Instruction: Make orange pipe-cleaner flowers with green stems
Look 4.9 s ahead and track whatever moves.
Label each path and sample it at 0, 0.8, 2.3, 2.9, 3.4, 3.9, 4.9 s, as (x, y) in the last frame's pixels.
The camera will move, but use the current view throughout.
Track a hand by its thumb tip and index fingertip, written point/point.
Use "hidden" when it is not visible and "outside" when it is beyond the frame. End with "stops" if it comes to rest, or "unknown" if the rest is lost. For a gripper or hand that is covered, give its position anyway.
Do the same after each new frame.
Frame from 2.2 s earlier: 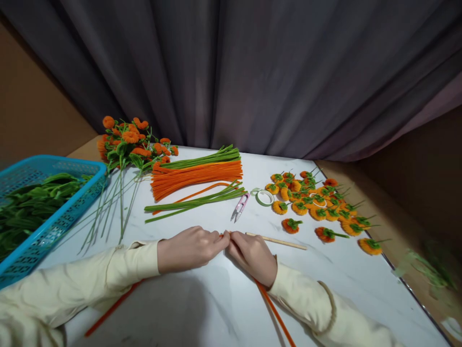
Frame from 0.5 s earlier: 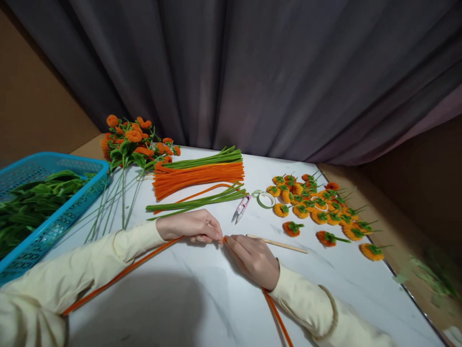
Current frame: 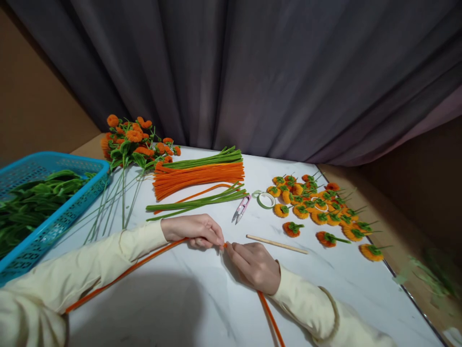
long orange pipe-cleaner strand: (224, 246) (224, 255) (227, 263) (226, 260) (228, 261) (225, 255) (225, 261)
left hand: (227, 245)/(221, 248) (226, 255)/(219, 256) (226, 259)/(223, 263) (225, 258)/(221, 268) (226, 259)/(221, 271) (225, 254)/(220, 267) (225, 261)/(218, 275)
right hand: (235, 256)/(223, 251) (227, 254)/(235, 270) (233, 262)/(227, 279) (236, 255)/(227, 275) (232, 256)/(226, 272) (228, 252)/(226, 271) (227, 259)/(226, 278)

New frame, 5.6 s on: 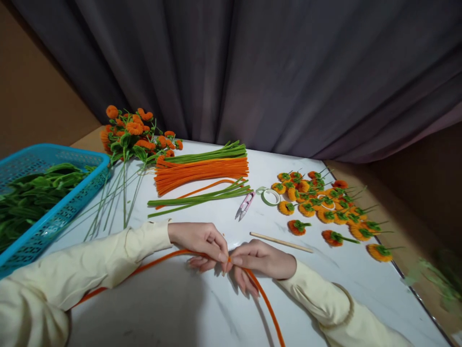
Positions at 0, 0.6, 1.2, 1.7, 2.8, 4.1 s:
left hand: (229, 260)/(224, 271) (232, 264)/(222, 275) (229, 265)/(221, 277) (228, 265)/(220, 281) (230, 261)/(212, 270) (235, 268)/(214, 274)
right hand: (235, 261)/(229, 275) (231, 264)/(230, 278) (237, 265)/(231, 278) (236, 274)/(226, 284) (224, 270)/(242, 286) (226, 270)/(240, 286)

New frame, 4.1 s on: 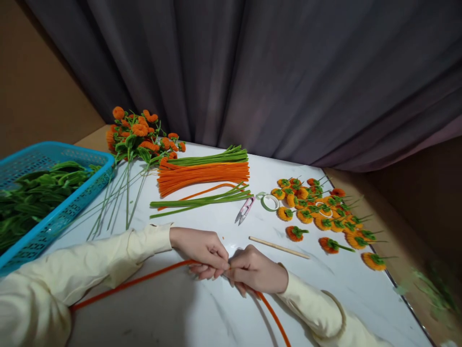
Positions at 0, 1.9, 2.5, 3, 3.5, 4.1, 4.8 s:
long orange pipe-cleaner strand: (229, 267) (176, 254) (187, 220) (189, 222) (171, 231) (170, 220) (151, 232)
thin wooden stick: (279, 248) hidden (248, 311) (238, 316) (232, 310) (228, 313) (225, 312)
left hand: (234, 272)/(214, 277) (218, 319)/(220, 320) (213, 251)/(203, 269) (222, 270)/(211, 275) (229, 309)/(215, 306) (227, 316)/(206, 311) (222, 327)/(206, 321)

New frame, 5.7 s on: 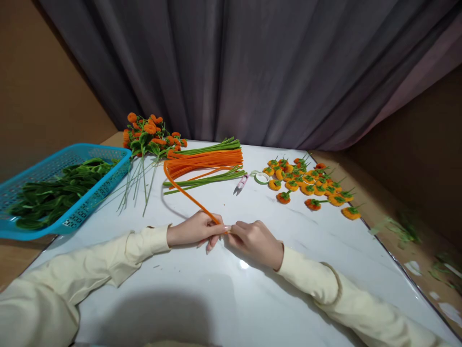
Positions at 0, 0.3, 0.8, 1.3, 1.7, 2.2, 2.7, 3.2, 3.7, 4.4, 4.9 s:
long orange pipe-cleaner strand: (171, 180) (168, 187) (165, 195) (219, 156) (193, 160) (189, 162) (185, 164) (184, 153) (171, 168) (138, 152) (172, 178)
thin wooden stick: (231, 228) (232, 237) (231, 238) (252, 236) (254, 234) (255, 234) (257, 230) (259, 219) (252, 176) (204, 136) (202, 167)
left hand: (231, 229)/(221, 238) (225, 241)/(215, 246) (217, 237)/(214, 245) (224, 242)/(209, 248) (226, 241)/(210, 248) (231, 224)/(212, 242) (235, 223)/(227, 238) (229, 212)/(222, 225) (181, 170)/(183, 203) (131, 161)/(151, 155) (161, 172)/(154, 191)
right hand: (230, 232)/(232, 236) (225, 243)/(227, 246) (228, 245)/(226, 239) (223, 242)/(225, 245) (236, 243)/(225, 250) (233, 242)/(227, 244) (238, 234)/(227, 231) (243, 245)/(231, 239) (172, 168)/(155, 158) (142, 169)/(157, 193) (206, 182)/(187, 189)

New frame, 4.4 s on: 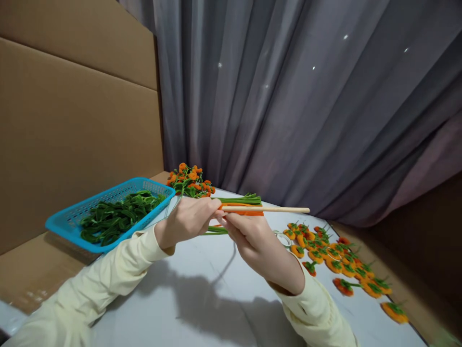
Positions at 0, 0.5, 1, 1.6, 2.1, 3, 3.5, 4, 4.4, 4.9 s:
long orange pipe-cleaner strand: (221, 208) (230, 228) (233, 225) (239, 243) (237, 238) (233, 217) (240, 226) (245, 240) (241, 244) (238, 231)
thin wooden stick: (264, 208) (253, 225) (236, 224) (285, 282) (285, 262) (260, 209) (243, 228) (286, 270) (284, 269) (283, 242)
left hand: (218, 214)/(223, 210) (228, 223)/(216, 235) (231, 223)/(221, 237) (232, 244)/(232, 253) (224, 234)/(240, 240) (231, 214)/(232, 216) (238, 228)/(224, 245) (241, 241)/(244, 251) (226, 240)/(247, 244) (222, 228)/(247, 227)
right hand: (224, 221)/(227, 239) (253, 237)/(238, 239) (256, 225)/(243, 235) (253, 236)/(240, 247) (237, 234)/(234, 251) (235, 225)/(232, 238) (259, 234)/(252, 238) (250, 237)/(252, 247) (243, 243)/(249, 260) (239, 230)/(236, 250)

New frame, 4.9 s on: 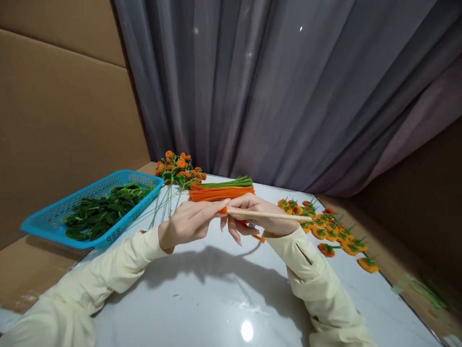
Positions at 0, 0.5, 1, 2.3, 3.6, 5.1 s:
thin wooden stick: (268, 215) (241, 194) (241, 217) (238, 214) (267, 218) (265, 234)
left hand: (209, 209)/(232, 205) (224, 201)/(227, 206) (228, 211)/(226, 224) (231, 212)/(220, 227) (205, 211)/(231, 201) (228, 210)/(219, 228)
right hand: (225, 209)/(224, 228) (234, 216)/(230, 226) (246, 212)/(242, 217) (251, 217)/(247, 221) (228, 209)/(233, 231) (235, 209)/(247, 220)

